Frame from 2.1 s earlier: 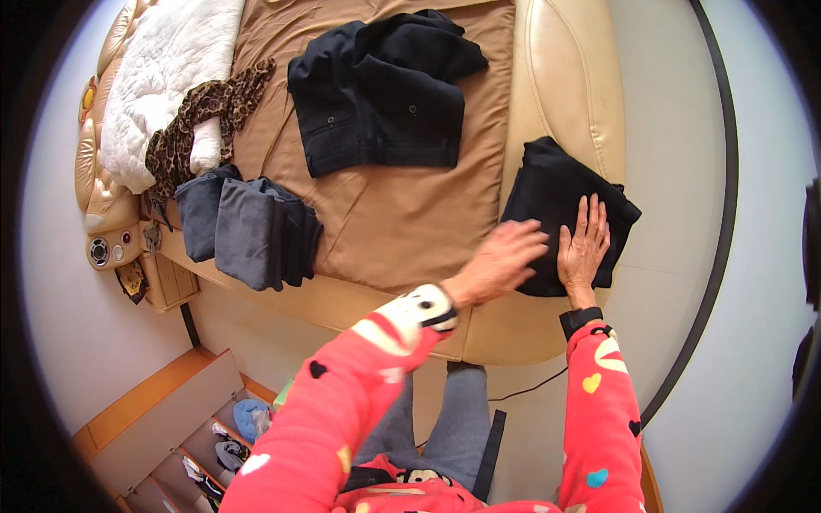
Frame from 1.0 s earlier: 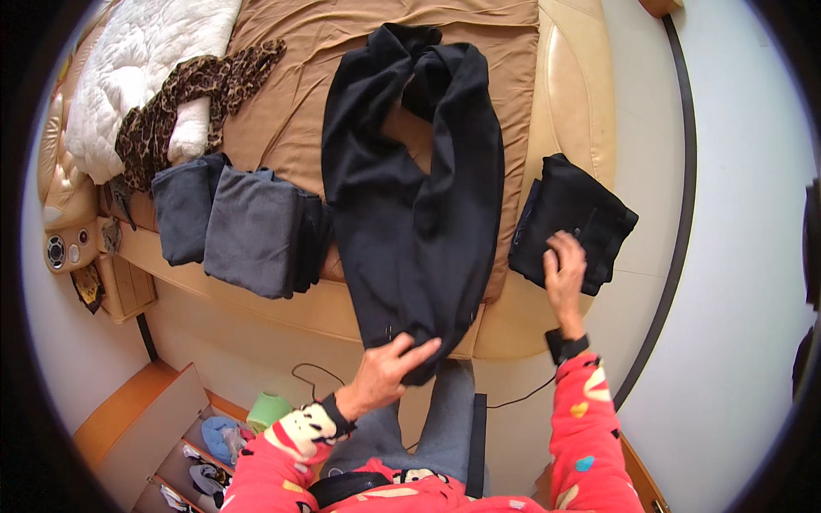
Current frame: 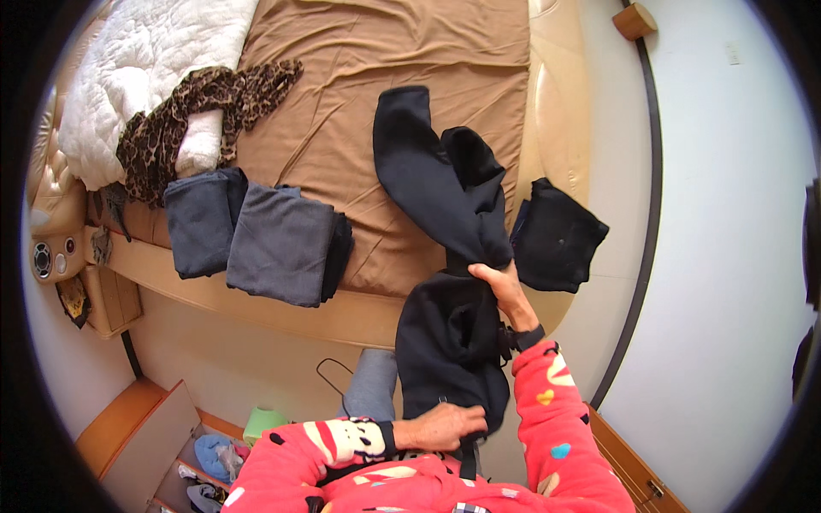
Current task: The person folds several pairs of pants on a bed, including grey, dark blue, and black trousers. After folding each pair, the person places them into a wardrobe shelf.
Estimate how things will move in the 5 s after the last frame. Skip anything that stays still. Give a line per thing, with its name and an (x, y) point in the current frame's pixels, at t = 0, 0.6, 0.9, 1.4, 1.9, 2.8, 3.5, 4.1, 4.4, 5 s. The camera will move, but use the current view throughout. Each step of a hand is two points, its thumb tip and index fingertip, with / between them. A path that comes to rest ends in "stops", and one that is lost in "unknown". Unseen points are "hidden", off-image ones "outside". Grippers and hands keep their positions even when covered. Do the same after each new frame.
black trousers: (459, 263) (478, 376) (537, 372) (628, 447) (728, 414) (657, 488) hidden outside outside outside
left hand: (456, 440)/(484, 427) (446, 306)/(459, 305) (497, 399)/(503, 343) (569, 496)/(587, 452) (501, 407)/(502, 385) (488, 473)/(486, 462) unknown
right hand: (472, 271)/(475, 247) (449, 459)/(436, 442) (516, 437)/(493, 400) (601, 428)/(608, 409) unknown

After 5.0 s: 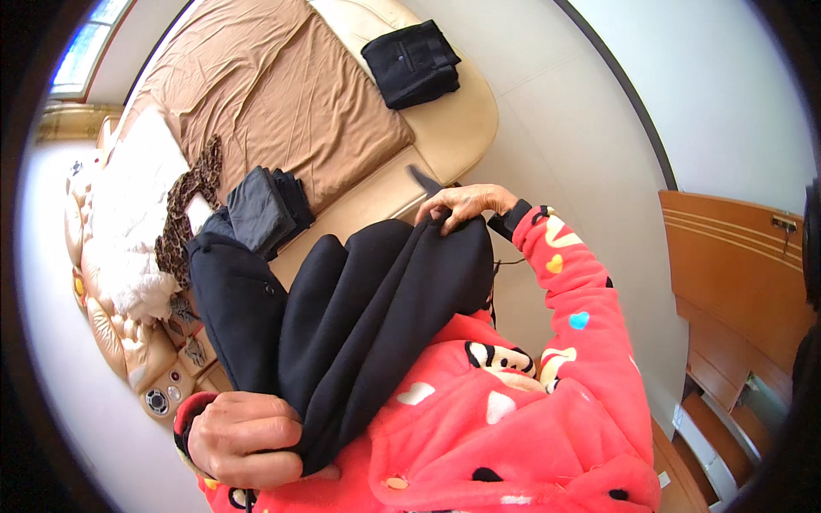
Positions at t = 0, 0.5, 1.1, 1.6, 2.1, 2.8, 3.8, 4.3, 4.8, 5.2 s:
black trousers: (359, 314) (378, 234) (427, 214) (417, 121) (409, 151) (406, 153) (385, 241) (366, 211) (368, 213) (360, 206)
left hand: (330, 472)/(294, 463) (253, 314)/(214, 313) (302, 248)/(297, 247) (360, 132)/(341, 117) (340, 197)/(334, 210) (339, 200)/(342, 203) (274, 336)/(276, 349) (271, 342)/(272, 357) (276, 342)/(279, 356) (263, 332)/(266, 338)
right hand: (446, 238)/(421, 224) (590, 144)/(582, 125) (640, 183)/(639, 170) (561, 105)/(563, 104) (552, 85)/(556, 83) (557, 87)/(561, 83) (451, 182)/(434, 157) (449, 143)/(449, 141) (447, 137)/(456, 128) (464, 136)/(467, 130)

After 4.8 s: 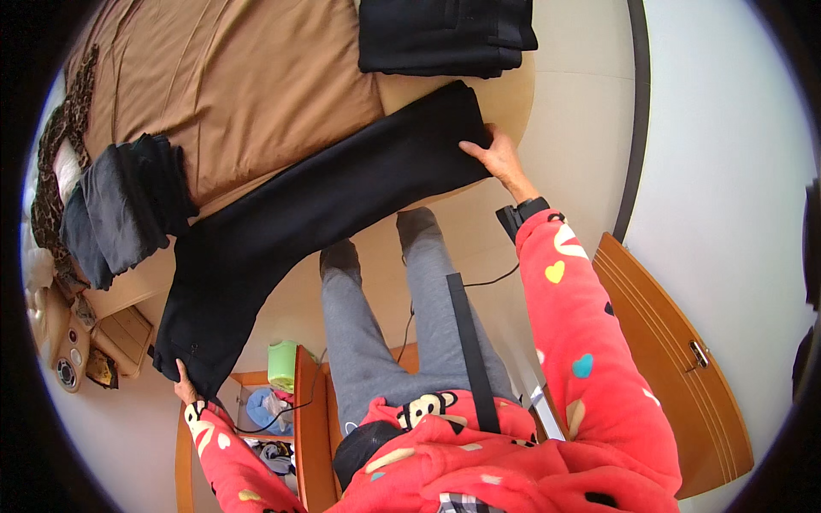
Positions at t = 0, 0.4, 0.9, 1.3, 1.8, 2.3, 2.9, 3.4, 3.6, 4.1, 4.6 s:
black trousers: (301, 212) (302, 231) (336, 170) (312, 135) (365, 136) (378, 129) (335, 122) (316, 115) (309, 114) (270, 99) (263, 96)
left hand: (176, 359)/(179, 363) (167, 373)/(168, 367) (118, 249)/(121, 240) (104, 119)/(96, 109) (429, 235)/(427, 223) (422, 227)/(416, 202) (422, 194)/(426, 157) (414, 184)/(419, 157) (403, 172)/(411, 161) (266, 151)/(317, 149) (285, 147)/(251, 133)
right hand: (464, 144)/(478, 128) (511, 189)/(505, 160) (643, 220)/(635, 210) (563, 254)/(561, 242) (516, 255)/(525, 237) (445, 173)/(468, 175) (494, 208)/(510, 205) (470, 226)/(470, 210) (431, 212)/(435, 200) (308, 128)/(329, 126) (311, 105)/(317, 102)

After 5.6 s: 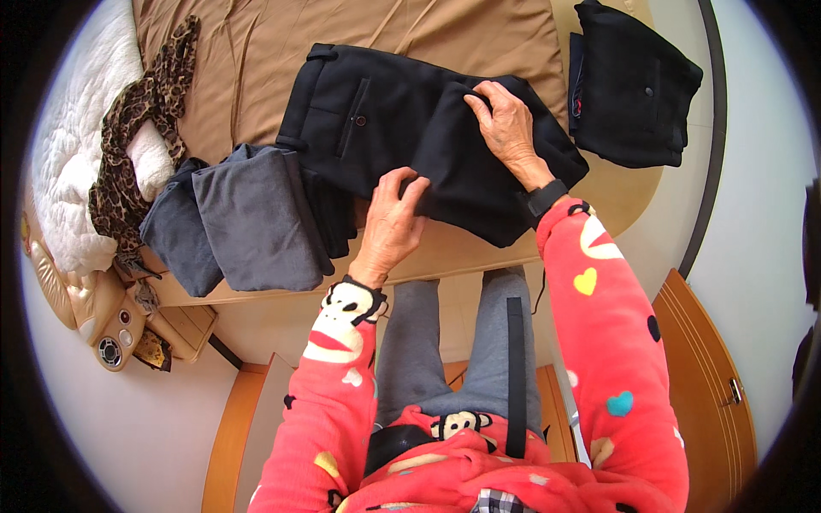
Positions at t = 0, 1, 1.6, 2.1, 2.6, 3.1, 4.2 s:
black trousers: (423, 139) (443, 135) (437, 145) (446, 142) (511, 168) (517, 176) (628, 80)
left hand: (411, 215)/(424, 182) (324, 104)/(305, 113) (321, 100)/(294, 109) (335, 103)/(326, 99) (541, 237)/(536, 227) (494, 181)/(477, 154) (615, 80)/(570, 55)
right hand: (470, 95)/(480, 93) (413, 171)/(418, 125) (503, 159)/(513, 124) (446, 172)/(451, 128) (552, 226)/(545, 217) (538, 197)/(552, 178) (661, 95)/(661, 92)

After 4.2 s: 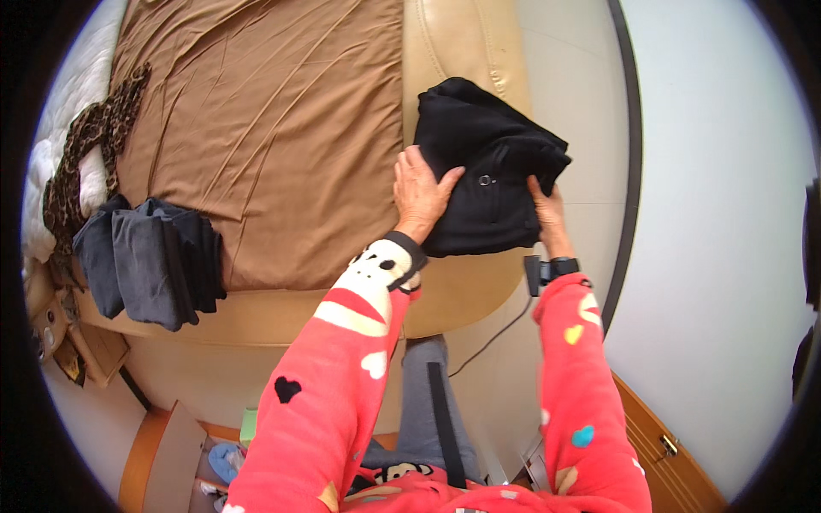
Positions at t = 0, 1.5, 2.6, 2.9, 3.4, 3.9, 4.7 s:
black trousers: (485, 167) (492, 168) (302, 428) (211, 481) (154, 483) (159, 509) hidden
left hand: (460, 168)/(418, 146) (477, 176)/(431, 164) (328, 445)/(336, 407) (227, 499)/(218, 467) (169, 501)/(164, 480) outside unknown
right hand: (526, 178)/(535, 174) (551, 181)/(528, 184) (224, 428)/(237, 403) (167, 474)/(176, 456) (129, 479)/(136, 470) (128, 487)/(135, 482) unknown

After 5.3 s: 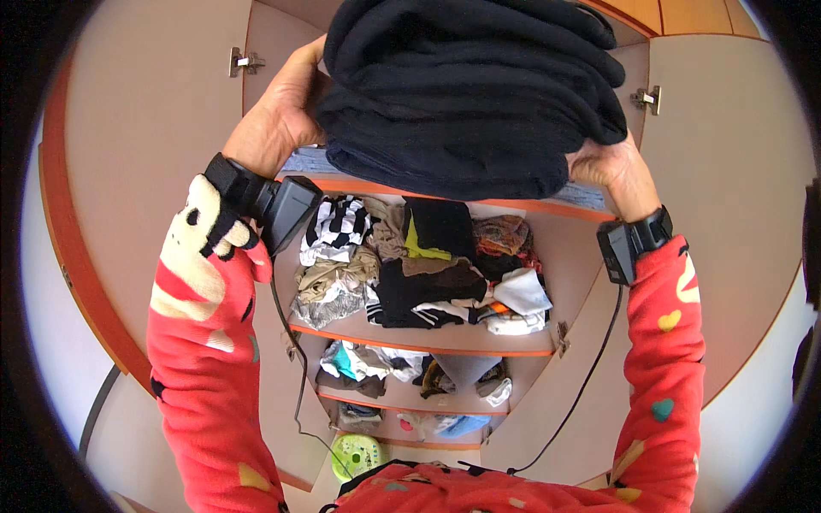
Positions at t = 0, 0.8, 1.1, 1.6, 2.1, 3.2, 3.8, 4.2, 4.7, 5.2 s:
black trousers: (472, 38) (382, 30) (355, 36) (351, 45) (372, 33) (372, 55) (367, 55) (365, 57) stops
stack of folded dark trousers: (459, 128) (376, 79) (350, 82) (346, 81) (368, 70) (358, 91) (361, 87) stops
left hand: (344, 29)/(373, 65) (293, 28)/(313, 38) (289, 36)/(304, 52) (291, 43)/(305, 53) (320, 32)/(332, 42) (372, 81)/(376, 45) (345, 81)/(357, 49) (341, 83)/(355, 61) (347, 104)/(350, 78) (377, 381)/(371, 342)
right hand: (585, 87)/(546, 101) (453, 33)/(422, 53) (412, 47)/(386, 66) (399, 47)/(377, 63) (417, 42)/(399, 53) (392, 66)/(391, 74) (381, 83)/(400, 67) (379, 88)/(376, 63) (403, 58)/(396, 46) (397, 177)/(390, 170)

